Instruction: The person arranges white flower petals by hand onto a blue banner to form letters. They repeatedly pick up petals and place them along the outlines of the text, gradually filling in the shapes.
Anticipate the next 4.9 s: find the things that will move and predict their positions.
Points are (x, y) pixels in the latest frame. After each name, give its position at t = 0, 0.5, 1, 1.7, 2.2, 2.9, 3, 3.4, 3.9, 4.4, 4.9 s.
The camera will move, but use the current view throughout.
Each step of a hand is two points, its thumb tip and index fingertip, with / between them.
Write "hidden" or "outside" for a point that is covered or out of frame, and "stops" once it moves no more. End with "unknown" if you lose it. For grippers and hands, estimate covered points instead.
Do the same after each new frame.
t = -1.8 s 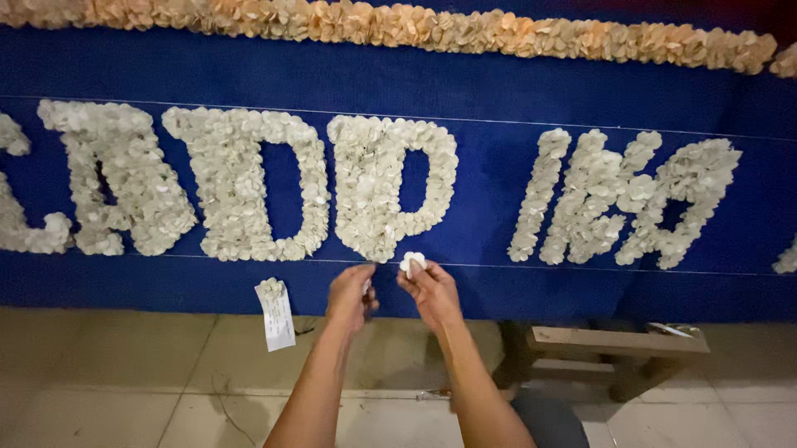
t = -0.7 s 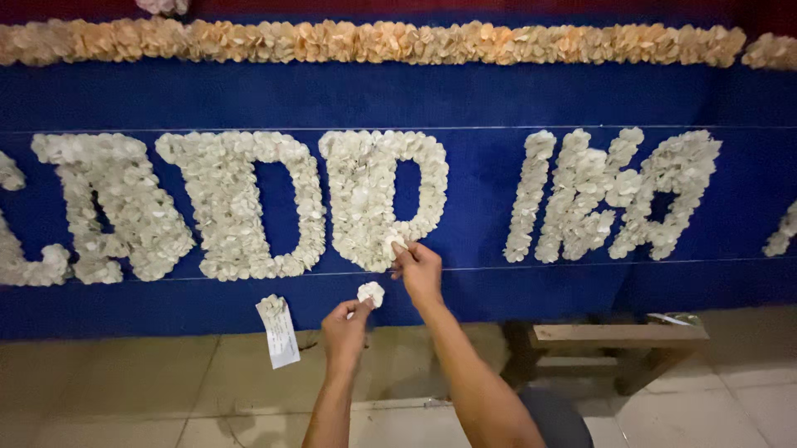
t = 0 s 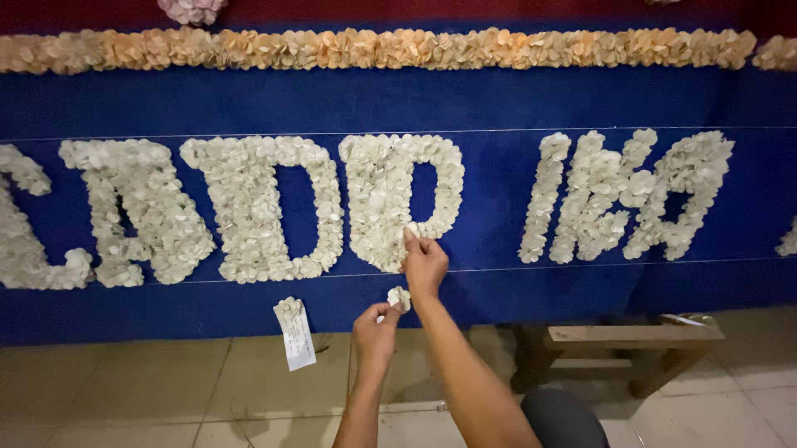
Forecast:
small bunch of white flowers: (398, 299) (397, 300) (400, 303) (429, 333) (421, 339) (415, 343) (418, 346) (420, 345) (422, 347) stops
white flower: (529, 254) (529, 254) (529, 254) (527, 252) (457, 306) (403, 263) (401, 256) (396, 241) hidden hidden hidden
white flower: hidden hidden hidden hidden (500, 273) (500, 273) (500, 273) (500, 273) (512, 271) (435, 297) (398, 284)
left hand: (397, 306)/(397, 315) (395, 305)/(391, 309) (398, 308)/(397, 316) (428, 336)/(423, 327) (420, 341)/(420, 331) (413, 349)/(415, 338) (416, 349)/(418, 339) (419, 348)/(420, 337) (420, 349)/(421, 335) (421, 351)/(424, 342) (423, 351)/(428, 341)
right hand: (408, 233)/(407, 246) (409, 240)/(407, 263) (424, 262)/(422, 281) (526, 251)/(527, 255) (454, 301)/(449, 299) (404, 258)/(403, 253) (402, 255)/(401, 247) (393, 237)/(411, 235) (510, 255)/(515, 249) (447, 271)/(447, 255) (405, 253)/(405, 249)

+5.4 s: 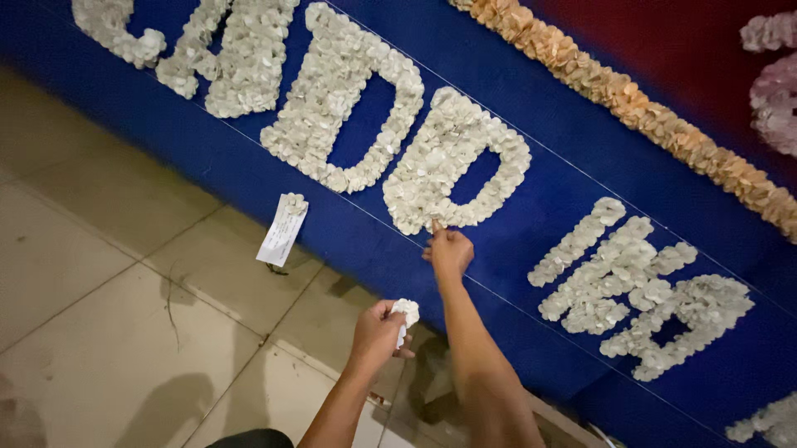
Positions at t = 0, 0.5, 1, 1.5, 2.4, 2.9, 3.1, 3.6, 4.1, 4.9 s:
small bunch of white flowers: (405, 316) (404, 317) (399, 318) (397, 306) (386, 298) (397, 306) (398, 312) (402, 314) (400, 323) (402, 323)
white flower: (539, 276) (533, 277) (517, 274) (427, 284) (436, 227) (433, 242) (430, 232) (432, 235) (436, 224) (433, 221)
white flower: hidden (543, 267) (530, 277) (444, 288) (447, 239) (453, 241) (446, 229) (449, 236) (453, 227) (460, 246)
left hand: (404, 313)/(411, 309) (402, 317)/(409, 312) (398, 314)/(404, 309) (399, 275)/(406, 288) (388, 287)/(389, 290) (402, 292)/(401, 297) (404, 294)/(403, 300) (408, 297)/(407, 303) (406, 304)/(406, 312) (407, 304)/(407, 312)
right hand: (436, 222)/(434, 236) (526, 280)/(533, 285) (510, 275)/(511, 275) (456, 296)/(444, 284) (431, 228)/(431, 229) (437, 240)/(437, 238) (430, 230)/(433, 225) (434, 233)/(437, 231) (438, 221)/(447, 235) (448, 246)/(448, 242)

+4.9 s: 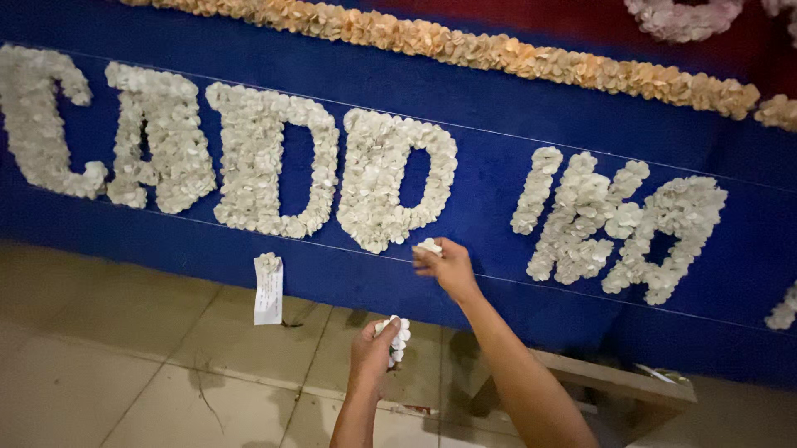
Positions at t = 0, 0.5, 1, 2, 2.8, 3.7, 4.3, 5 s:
white flower: (428, 248) (404, 256) (409, 247) (399, 240) stops
white flower: hidden hidden hidden hidden hidden (418, 292) (408, 252) (406, 247)
left hand: (395, 320)/(400, 326) (398, 317)/(400, 324) (399, 319)/(401, 325) (397, 317)/(400, 325) (394, 317)/(397, 320) (390, 315)/(392, 314) (402, 324)/(403, 315) (404, 326)/(387, 301)
right hand: (419, 251)/(419, 248) (407, 254)/(405, 255) (412, 246)/(410, 246) (403, 243)/(407, 251) (439, 270)/(444, 267) (423, 295)/(418, 292) (411, 251)/(410, 249) (405, 307)/(402, 307)

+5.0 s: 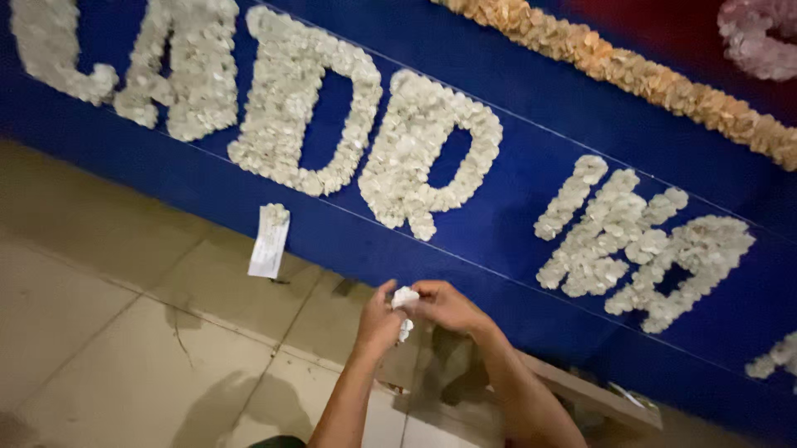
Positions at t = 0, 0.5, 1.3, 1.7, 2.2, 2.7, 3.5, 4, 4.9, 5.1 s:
white flower: (405, 297) (427, 254) (427, 232) (425, 237) (425, 237) (425, 237) (425, 237) (425, 237) (425, 237) hidden
white flower: hidden hidden hidden (401, 332) (431, 269) (423, 265) (437, 262) (428, 262) (430, 252) (428, 246)
left hand: (408, 309)/(393, 280) (408, 311)/(401, 294) (412, 306)/(410, 299) (388, 288)/(402, 309) (389, 287)/(393, 293) (406, 314)/(410, 315) (427, 247)/(417, 256) (421, 239)/(416, 245) (420, 245)/(412, 249) (407, 268)/(402, 270)
right hand: (412, 290)/(408, 289) (429, 251)/(428, 249) (431, 231)/(445, 234) (401, 335)/(398, 331) (439, 271)/(434, 264) (427, 266)/(423, 264) (446, 267)/(437, 261) (438, 266)/(429, 261) (431, 253)/(428, 250) (429, 246)/(433, 250)

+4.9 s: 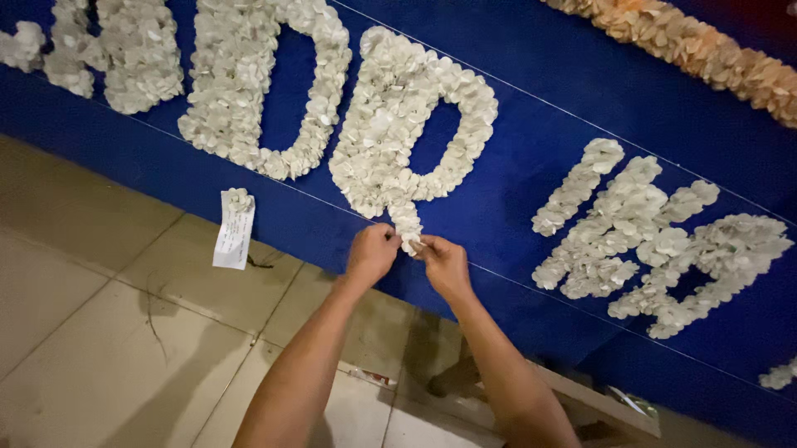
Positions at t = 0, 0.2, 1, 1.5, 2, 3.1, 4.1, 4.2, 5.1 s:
white flower: (545, 224) (545, 224) (544, 226) (426, 274) (416, 257) (411, 272) (416, 279) (410, 295) (440, 317)
left hand: (403, 235)/(395, 238) (388, 260)/(383, 262) (370, 303)/(374, 297) (376, 346)/(374, 341) (376, 350)/(364, 344) (376, 356)/(367, 350) (382, 290)/(379, 279) (392, 294)/(394, 286) (406, 317)/(419, 313)
right hand: (416, 244)/(413, 239) (412, 236)/(418, 240) (540, 230)/(539, 233) (425, 272)/(427, 264) (419, 256)/(417, 249) (425, 269)/(418, 261) (420, 275)/(413, 274) (417, 293)/(409, 289) (433, 317)/(430, 309)

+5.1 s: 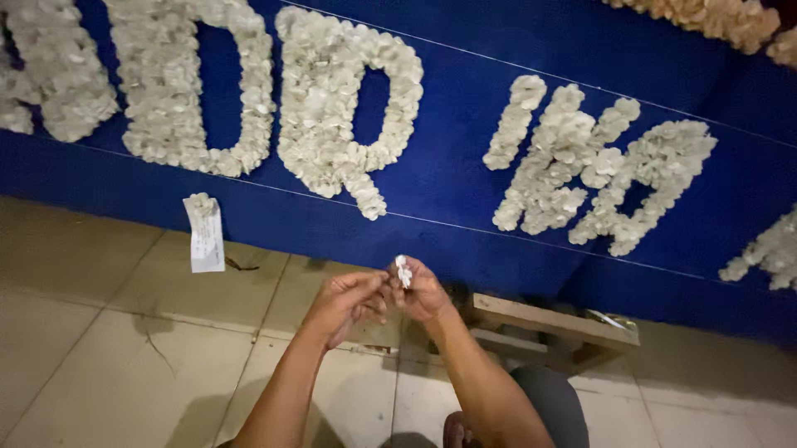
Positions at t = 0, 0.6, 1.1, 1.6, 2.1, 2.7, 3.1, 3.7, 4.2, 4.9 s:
white flower: (402, 271) (375, 230) (371, 215) (370, 212) (371, 209) (371, 209) (371, 209) (371, 209) (371, 209) hidden
white flower: (496, 159) (496, 159) (496, 159) (496, 159) (488, 156) (389, 233) (381, 227) stops
left hand: (373, 280)/(386, 274) (343, 261)/(349, 272) (353, 266)/(356, 276) (357, 267)/(357, 281) (364, 285)/(360, 292) (366, 288)/(362, 294) (368, 289)/(362, 297) (369, 295)/(364, 302) (370, 307)/(361, 316) (370, 316)/(363, 318)
right hand: (402, 277)/(399, 271) (377, 226)/(376, 229) (375, 213)/(377, 213) (382, 218)/(387, 224) (488, 154)/(484, 161) (393, 234)/(390, 229) (385, 225)/(383, 224) (391, 215)/(383, 212) (379, 219)/(378, 220) (429, 192)/(434, 197)

